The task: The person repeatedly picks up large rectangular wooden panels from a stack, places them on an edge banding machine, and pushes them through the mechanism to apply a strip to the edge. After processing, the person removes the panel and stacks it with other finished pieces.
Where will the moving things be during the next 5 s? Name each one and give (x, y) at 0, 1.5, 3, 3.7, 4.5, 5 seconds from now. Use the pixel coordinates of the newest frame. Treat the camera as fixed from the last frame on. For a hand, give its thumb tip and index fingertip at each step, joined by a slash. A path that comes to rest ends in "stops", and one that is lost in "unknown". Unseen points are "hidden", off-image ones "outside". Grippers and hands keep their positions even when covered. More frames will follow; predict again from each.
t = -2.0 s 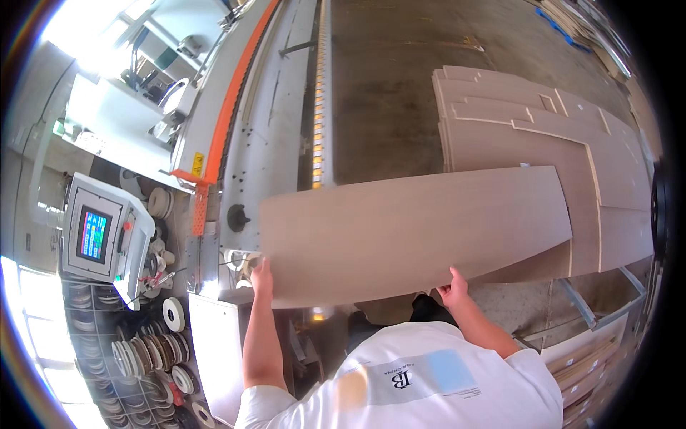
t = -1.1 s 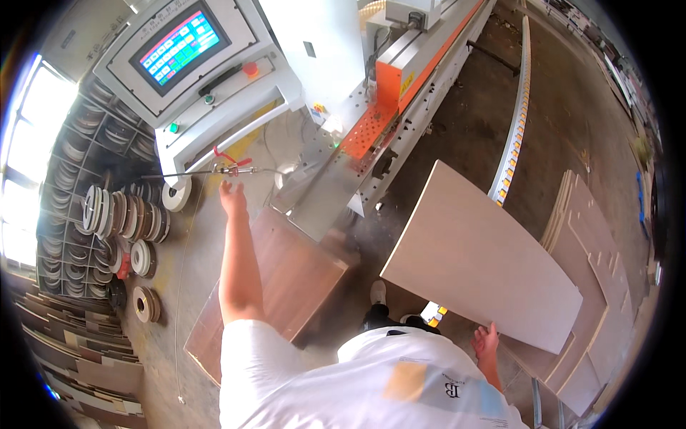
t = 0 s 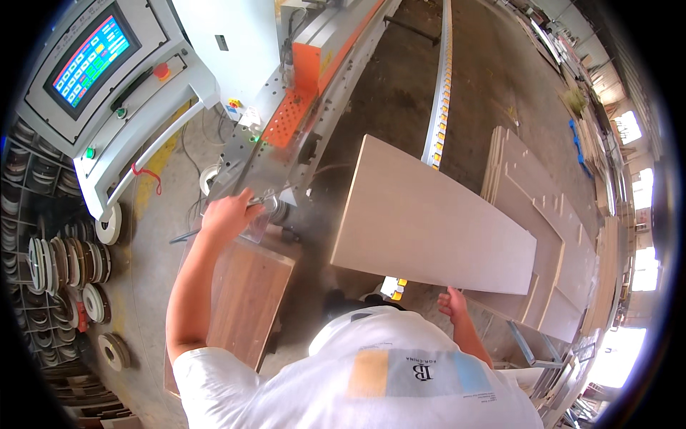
long beige wooden panel: (437, 227) (452, 239) (425, 231) (413, 224) (420, 231) (436, 232)
metal air blow gun with hose: (260, 199) (437, 297) (347, 351) (196, 299) (155, 179) (165, 180)
left hand: (261, 209)/(247, 201) (432, 306)/(425, 298) (349, 348)/(344, 354) (201, 291)/(191, 291) (156, 184)/(157, 185) (400, 242)/(398, 221)
right hand: (450, 287)/(447, 289) (477, 296)/(470, 298) (487, 282)/(480, 284) (480, 278)/(470, 281) (477, 297)/(473, 299) (489, 289)/(480, 292)

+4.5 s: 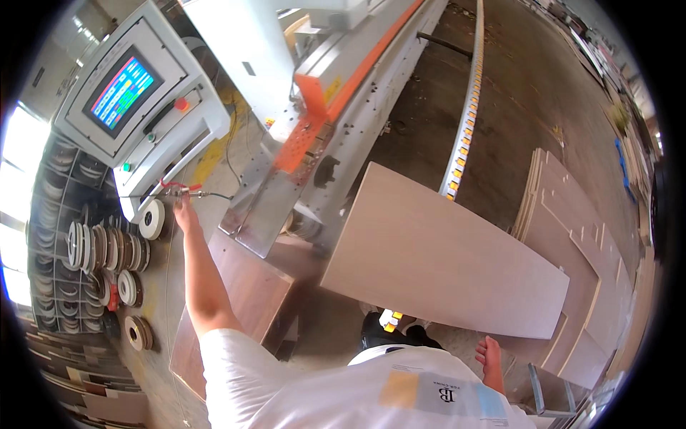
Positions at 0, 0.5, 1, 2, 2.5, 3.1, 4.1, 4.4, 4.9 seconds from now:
long beige wooden panel: (445, 261) (460, 265) (465, 270) (440, 261) (433, 246) (458, 206) (597, 134) stops
left hand: (185, 197)/(186, 197) (401, 274)/(399, 252) (416, 283)/(417, 263) (338, 237)/(333, 220) (332, 227)/(326, 210) (355, 181)/(350, 169) (475, 352)/(473, 348) (471, 342)/(468, 338) (489, 323)/(484, 320)
right hand: (489, 338)/(487, 339) (509, 329)/(501, 331) (522, 328)/(512, 326) (494, 332)/(482, 329) (495, 316)/(482, 316) (503, 287)/(497, 287) (459, 390)/(454, 388) (469, 403)/(463, 402) (493, 403)/(487, 403)

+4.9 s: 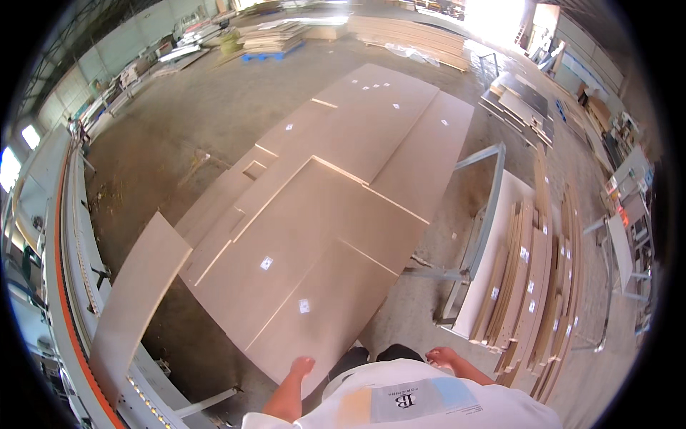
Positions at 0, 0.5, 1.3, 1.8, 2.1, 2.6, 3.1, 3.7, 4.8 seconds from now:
long beige wooden panel: (377, 123) (377, 123) (369, 135) (371, 133) (367, 135) (377, 143) (390, 165) (410, 165) (395, 195)
left hand: (312, 363)/(311, 365) (345, 314)/(345, 315) (368, 189)/(365, 177) (358, 195)/(355, 185) (327, 188)/(324, 193) (356, 203)/(355, 208) (383, 267)/(378, 271) (388, 296)/(384, 274) (389, 297)/(392, 294)
right hand: (424, 352)/(424, 355) (404, 282)/(405, 287) (403, 200)/(407, 212) (402, 201)/(406, 214) (399, 202)/(404, 215) (400, 199)/(403, 213) (401, 258)/(401, 267) (425, 265)/(432, 277) (436, 261)/(431, 270)

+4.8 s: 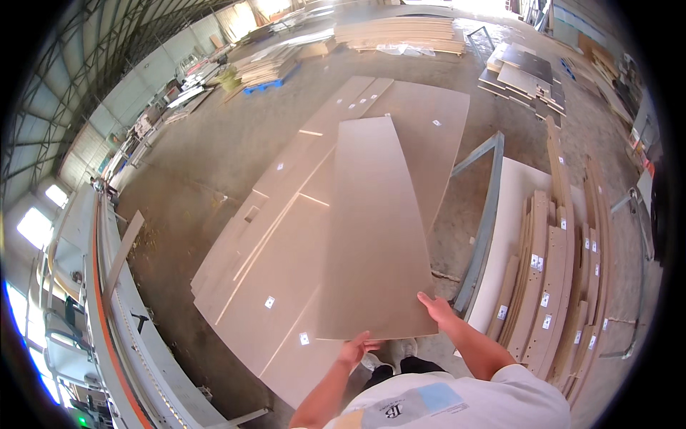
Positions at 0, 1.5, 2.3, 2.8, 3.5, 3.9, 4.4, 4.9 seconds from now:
long beige wooden panel: (375, 225) (288, 394) outside outside stops
left hand: (368, 333)/(375, 329) outside outside outside outside outside unknown
right hand: (421, 294)/(421, 300) (340, 374)/(344, 376) outside outside stops

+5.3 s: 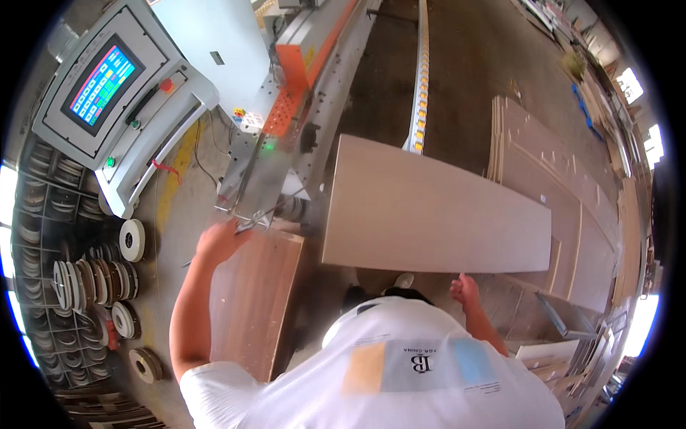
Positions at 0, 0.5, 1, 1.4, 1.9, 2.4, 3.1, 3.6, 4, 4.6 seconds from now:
metal air blow gun with hose: (249, 223) (247, 261) (401, 297) (479, 264) (432, 291) (423, 284) (372, 322) (186, 252) (172, 172) (174, 180)
long beige wooden panel: (442, 212) (438, 223) (437, 221) (451, 222) (444, 221) (432, 224) (420, 215) (424, 214) (434, 218) (438, 230)
left hand: (251, 235)/(234, 232) (256, 280)/(240, 274) (395, 297)/(381, 286) (476, 275)/(464, 273) (434, 304)/(423, 304) (430, 295)/(423, 298) (375, 332)/(354, 334) (195, 242)/(192, 243) (173, 175)/(172, 177) (275, 202)/(259, 192)
right hand: (462, 274)/(459, 277) (463, 269)/(457, 272) (488, 283)/(482, 284) (502, 282)/(495, 285) (506, 271)/(497, 273) (509, 263)/(502, 265) (504, 261)/(496, 263) (501, 255)/(489, 256) (490, 272)/(484, 276) (491, 275)/(486, 279)

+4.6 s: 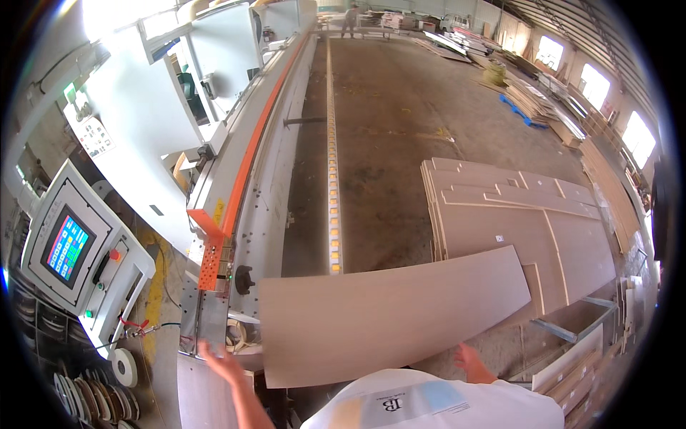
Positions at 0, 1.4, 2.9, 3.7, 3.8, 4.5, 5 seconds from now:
long beige wooden panel: (402, 316) (376, 311) (368, 255) (475, 200) stops
left hand: (220, 346)/(205, 340) (292, 342)/(284, 329) (258, 277)/(252, 270) (433, 359)/(430, 356) (431, 360)/(429, 357) (469, 323)/(464, 324) (487, 313)/(486, 315)
right hand: (461, 343)/(460, 346) (479, 323)/(466, 325) (440, 286)/(433, 292) (487, 390)/(480, 394) (489, 391)/(482, 394) (539, 357)/(533, 359) (560, 313)/(557, 315)

